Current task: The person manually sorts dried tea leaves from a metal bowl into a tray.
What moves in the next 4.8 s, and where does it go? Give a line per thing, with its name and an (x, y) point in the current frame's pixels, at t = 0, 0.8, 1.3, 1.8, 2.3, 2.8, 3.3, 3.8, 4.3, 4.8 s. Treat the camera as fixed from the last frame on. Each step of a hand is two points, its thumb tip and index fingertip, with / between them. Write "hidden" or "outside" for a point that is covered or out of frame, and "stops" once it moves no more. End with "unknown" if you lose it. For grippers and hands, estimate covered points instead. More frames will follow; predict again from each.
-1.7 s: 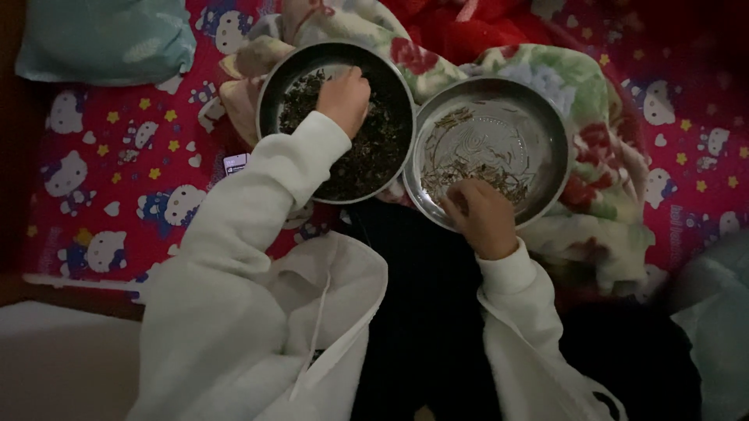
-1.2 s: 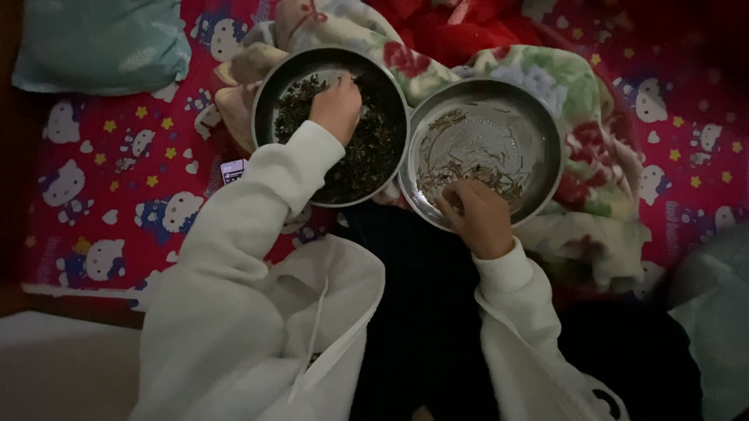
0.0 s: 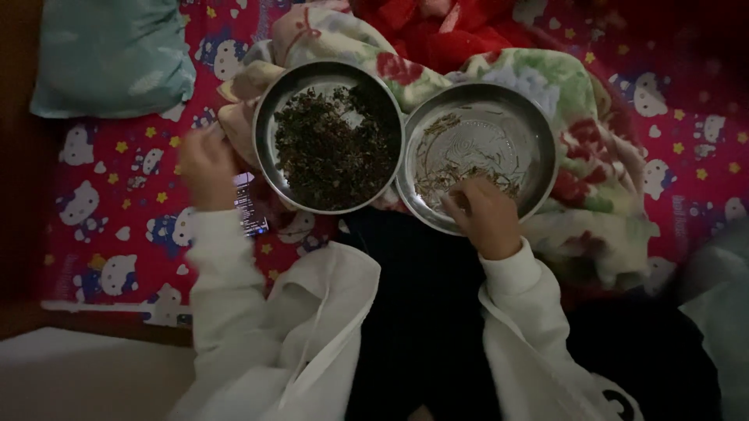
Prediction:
left hand: (214, 135)/(211, 134) (245, 193)/(220, 189) (247, 187)/(219, 180) (244, 190)/(219, 179) (332, 129)/(327, 119) (345, 117)/(347, 111) (337, 121)/(345, 110) (349, 116)/(349, 107) (346, 118)/(346, 117) (346, 119)/(345, 114)

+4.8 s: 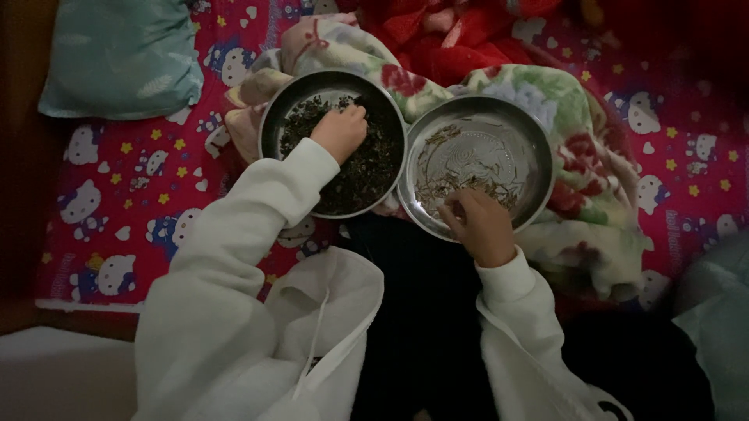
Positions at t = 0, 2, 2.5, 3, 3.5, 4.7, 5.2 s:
small dried tea sprig: hidden (390, 197) (391, 200) (393, 206) (415, 214) (455, 193) hidden
left hand: (350, 133)/(349, 129) (387, 204)/(382, 197) (387, 204)/(384, 196) (390, 210)/(385, 202) (410, 223)/(410, 211) (346, 184)/(338, 174) (344, 164)/(341, 156)
right hand: (440, 207)/(449, 201) outside outside (417, 214)/(421, 202) (411, 227)/(414, 218) (456, 198)/(464, 195) (449, 199)/(459, 197)

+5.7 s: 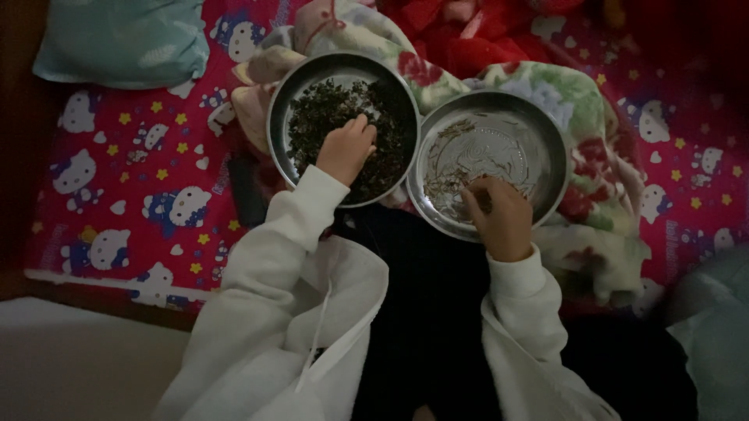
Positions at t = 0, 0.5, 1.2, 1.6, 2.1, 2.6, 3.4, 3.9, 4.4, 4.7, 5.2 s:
left hand: (374, 150)/(368, 139) (367, 158)/(357, 150) (367, 149)/(357, 144) (358, 142)/(357, 142) (372, 139)/(360, 141) (366, 136)/(360, 140) (363, 116)/(354, 121) (348, 130)/(344, 125) (363, 148)/(356, 137) (356, 141)/(357, 139) (352, 142)/(353, 142)

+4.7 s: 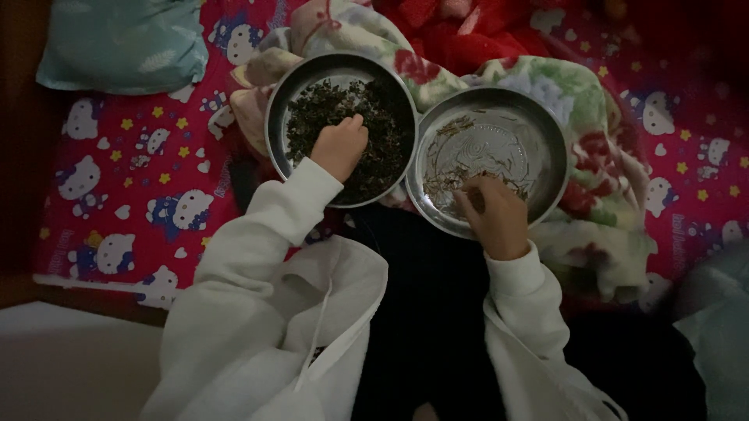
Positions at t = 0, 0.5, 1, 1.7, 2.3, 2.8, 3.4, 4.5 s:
small dried tea sprig: hidden hidden (362, 125) (375, 163) (422, 204) (430, 200) hidden hidden
left hand: (355, 143)/(356, 141) (351, 144)/(352, 144) (352, 146)/(352, 144) (374, 174)/(376, 166) (420, 216)/(419, 207) (409, 210)/(411, 205) (359, 144)/(354, 143) (366, 144)/(367, 143)
right hand: (458, 193)/(468, 187) (456, 194)/(466, 188) (456, 195)/(467, 187) (440, 201)/(449, 194) (423, 211)/(426, 201) (434, 209)/(436, 197) (457, 198)/(462, 189) (450, 197)/(457, 192)

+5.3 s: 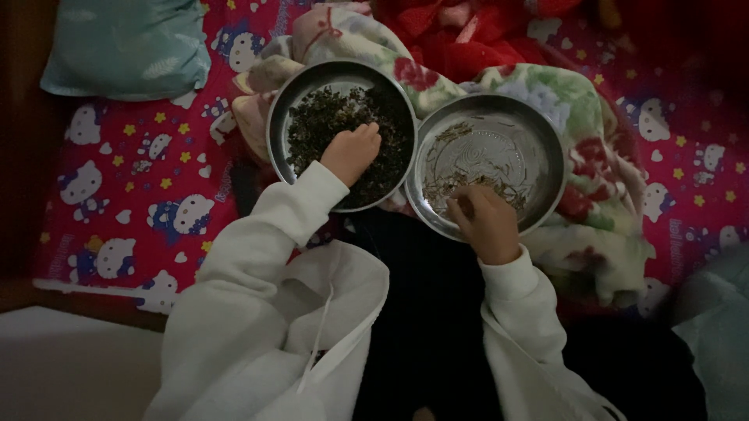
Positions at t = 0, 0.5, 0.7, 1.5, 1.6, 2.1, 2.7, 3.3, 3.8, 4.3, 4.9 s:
small dried tea sprig: hidden hidden hidden (363, 129) (363, 130) (417, 197) (436, 205) (451, 196) hidden hidden hidden
left hand: (365, 149)/(367, 145) (358, 140)/(358, 136) (364, 141)/(362, 138) (369, 144)/(360, 145) (367, 144)/(360, 145) (409, 209)/(406, 205) (426, 215)/(424, 208) (391, 154)/(392, 151) (374, 113)/(378, 109) (378, 115)/(379, 113) (369, 93)/(370, 90)
right hand: (450, 201)/(457, 194) (449, 201)/(457, 193) (449, 201)/(457, 194) (447, 201)/(455, 194) (448, 202)/(456, 194) (442, 207)/(447, 197) (437, 211)/(438, 207) (446, 203)/(452, 196) (451, 200)/(458, 192) stops

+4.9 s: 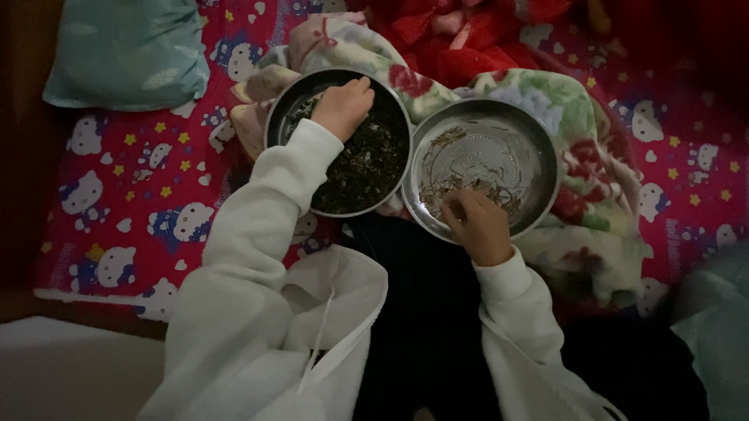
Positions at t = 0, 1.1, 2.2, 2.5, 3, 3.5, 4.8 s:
left hand: (363, 104)/(363, 101) (364, 114)/(357, 108) (373, 104)/(373, 101) (379, 111)/(375, 108) (377, 118)/(379, 114) (371, 119)/(369, 109) (369, 116)/(373, 111)

